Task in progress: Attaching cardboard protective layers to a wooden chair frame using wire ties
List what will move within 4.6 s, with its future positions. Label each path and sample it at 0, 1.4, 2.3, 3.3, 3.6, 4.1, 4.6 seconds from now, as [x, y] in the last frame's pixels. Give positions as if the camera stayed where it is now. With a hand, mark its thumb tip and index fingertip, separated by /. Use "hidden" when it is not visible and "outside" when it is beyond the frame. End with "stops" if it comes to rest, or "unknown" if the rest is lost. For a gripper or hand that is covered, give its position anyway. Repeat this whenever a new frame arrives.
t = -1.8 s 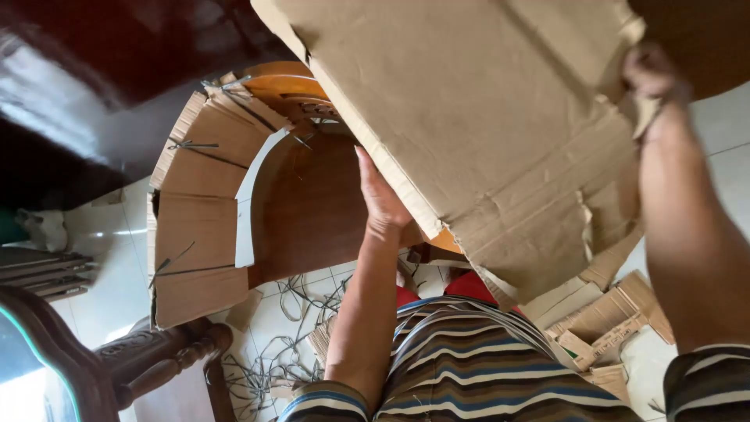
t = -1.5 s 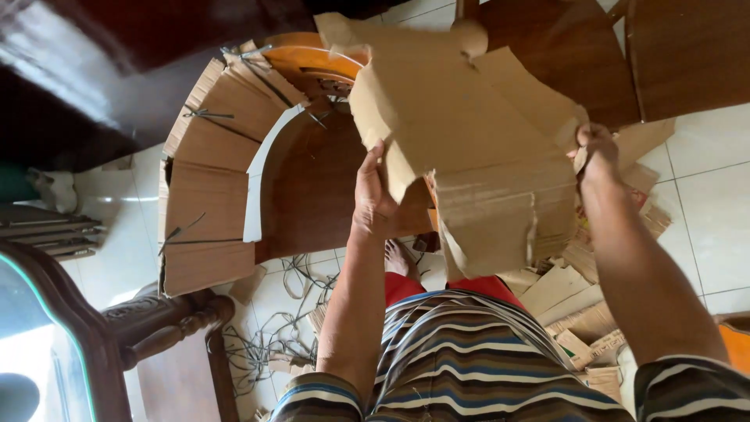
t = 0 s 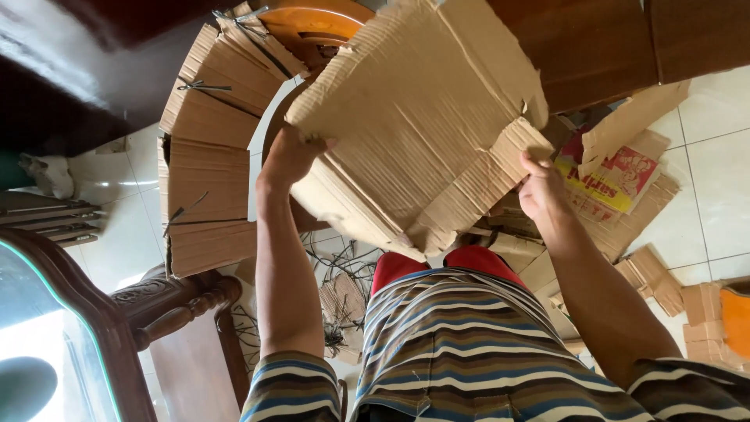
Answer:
large torn brown cardboard sheet with flaps: [416, 129] [434, 143] [410, 97] [411, 105] [417, 97] [437, 93] [425, 101]
left hand: [331, 144]/[324, 138] [374, 57]/[379, 50] [457, 122]/[438, 111] [357, 142]/[367, 157] [353, 142]/[350, 154] [359, 137]/[385, 138] [388, 147]/[389, 152]
right hand: [525, 151]/[535, 148] [508, 126]/[523, 97] [456, 72]/[465, 65] [482, 31]/[492, 28] [509, 12]/[519, 11] [537, 18]/[549, 14] [527, 44]/[538, 44]

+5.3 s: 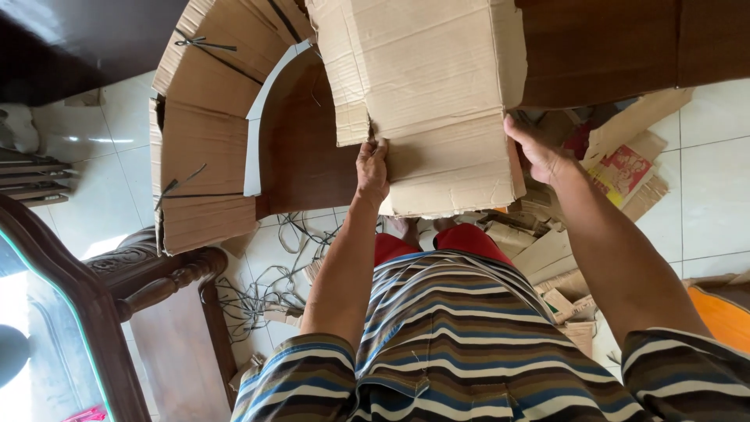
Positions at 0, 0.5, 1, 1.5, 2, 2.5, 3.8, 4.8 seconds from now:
large torn brown cardboard sheet with flaps: [428, 94] [430, 105] [438, 120] [448, 126] [453, 124] [455, 124] [474, 116] [496, 117]
left hand: [384, 138]/[383, 143] [393, 169]/[392, 170] [406, 196]/[396, 185] [386, 198]/[373, 227] [376, 198]/[358, 177] [385, 169]/[379, 166] [369, 128]/[370, 133] [420, 16]/[403, 29]
right hand: [506, 116]/[512, 115] [515, 110]/[525, 105] [529, 106]/[539, 106] [532, 112]/[545, 109] [532, 113]/[548, 109] [534, 114]/[548, 111] [576, 142]/[579, 150] [518, 219]/[520, 198]

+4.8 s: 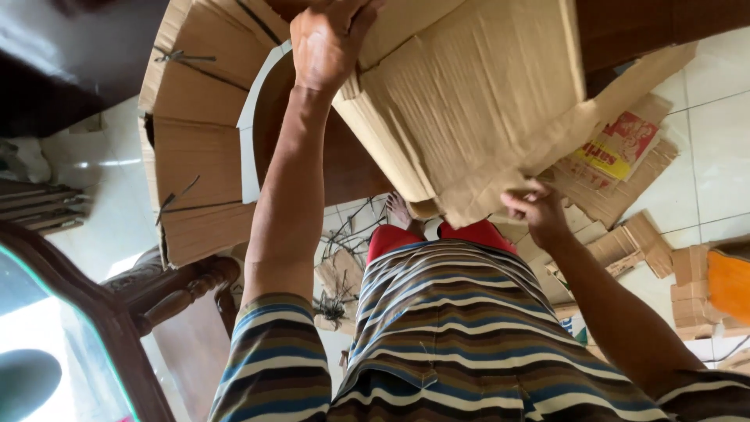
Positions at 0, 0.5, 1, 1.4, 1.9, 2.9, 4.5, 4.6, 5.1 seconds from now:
large torn brown cardboard sheet with flaps: [469, 100] [481, 122] [473, 141] [463, 126] [451, 111] [434, 63] [447, 65] [444, 73] [451, 90]
left hand: [374, 8]/[360, 23] [467, 36]/[436, 35] [467, 50]/[451, 24] [375, 100]/[355, 123] [416, 109]/[385, 120] [473, 71]/[420, 73] [477, 54]/[428, 63] [477, 53]/[421, 53] [437, 42]/[371, 29]
right hand: [507, 201]/[508, 179] [515, 154]/[522, 161] [526, 91]/[562, 99] [534, 76]/[571, 94] [493, 54]/[513, 70] [450, 14]/[462, 27] [503, 113]/[506, 111] [508, 116]/[511, 114] [524, 123]/[528, 128]

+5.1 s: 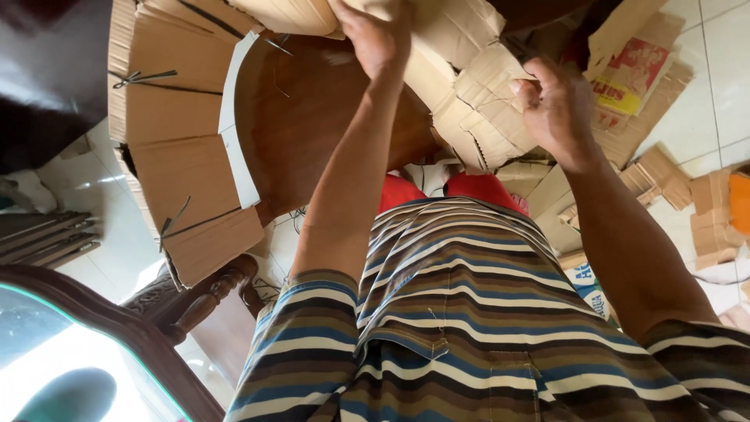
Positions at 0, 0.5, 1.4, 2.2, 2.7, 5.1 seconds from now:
large torn brown cardboard sheet with flaps: [434, 53] [416, 47] [397, 59] [387, 37] [395, 27] [392, 19]
left hand: outside outside outside outside [456, 49]/[407, 39] unknown
right hand: [521, 77]/[525, 82] [518, 78]/[520, 85] [538, 87]/[538, 88] [515, 54]/[513, 64] [515, 75]/[516, 80] [466, 95]/[498, 80]

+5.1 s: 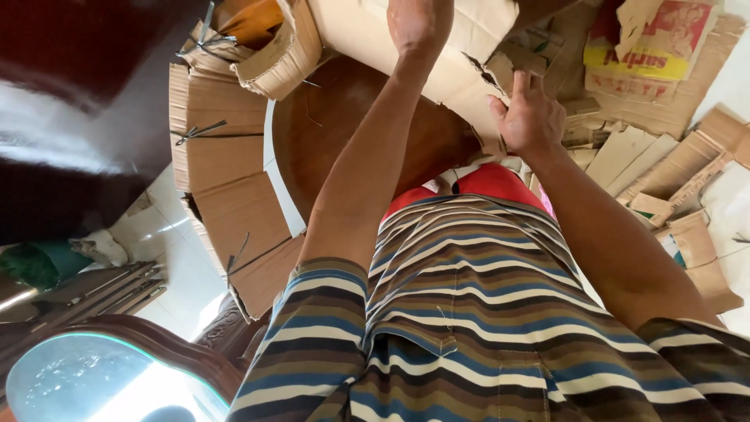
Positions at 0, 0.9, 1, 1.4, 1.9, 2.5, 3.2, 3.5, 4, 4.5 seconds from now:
large torn brown cardboard sheet with flaps: [404, 41] [400, 24] [391, 23] [384, 22] [392, 27] [385, 21] [362, 12] [360, 12] [346, 11] [343, 9]
right hand: [490, 98]/[520, 76] [477, 88]/[505, 60] [479, 87]/[505, 62] [492, 97]/[515, 72] [484, 88]/[508, 55] [431, 53]/outside [403, 33]/outside [389, 30]/outside stops

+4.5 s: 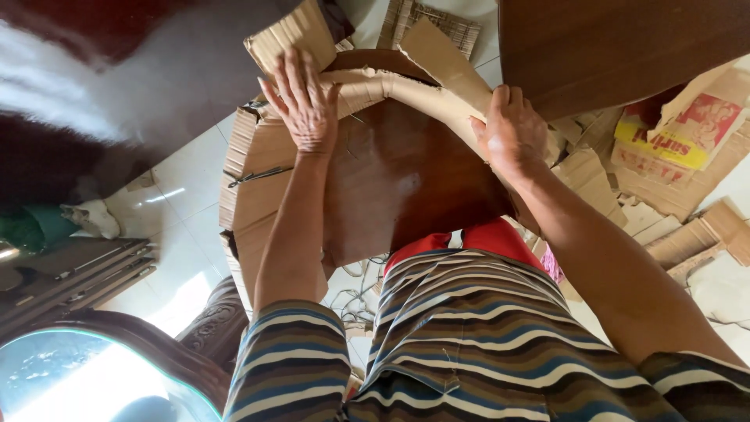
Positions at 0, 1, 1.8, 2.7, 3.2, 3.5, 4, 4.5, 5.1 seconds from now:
large torn brown cardboard sheet with flaps: [431, 96] [434, 97] [436, 93] [436, 96] [420, 94] [406, 88] [411, 91] [432, 95] [459, 105]
left hand: [344, 77]/[305, 56] [374, 93]/[351, 26] [366, 87]/[359, 43] [342, 89]/[327, 60] [344, 87]/[329, 62] [348, 90]/[330, 54] [351, 88]/[333, 56] [348, 85]/[329, 48] [441, 108]/[469, 72]
right hand: [472, 124]/[500, 103] [474, 123]/[501, 99] [476, 124]/[501, 107] [474, 122]/[501, 105] [440, 102]/[468, 74] [419, 92]/[444, 59] [421, 96]/[444, 54] [460, 118]/[495, 91] [458, 113]/[490, 94]

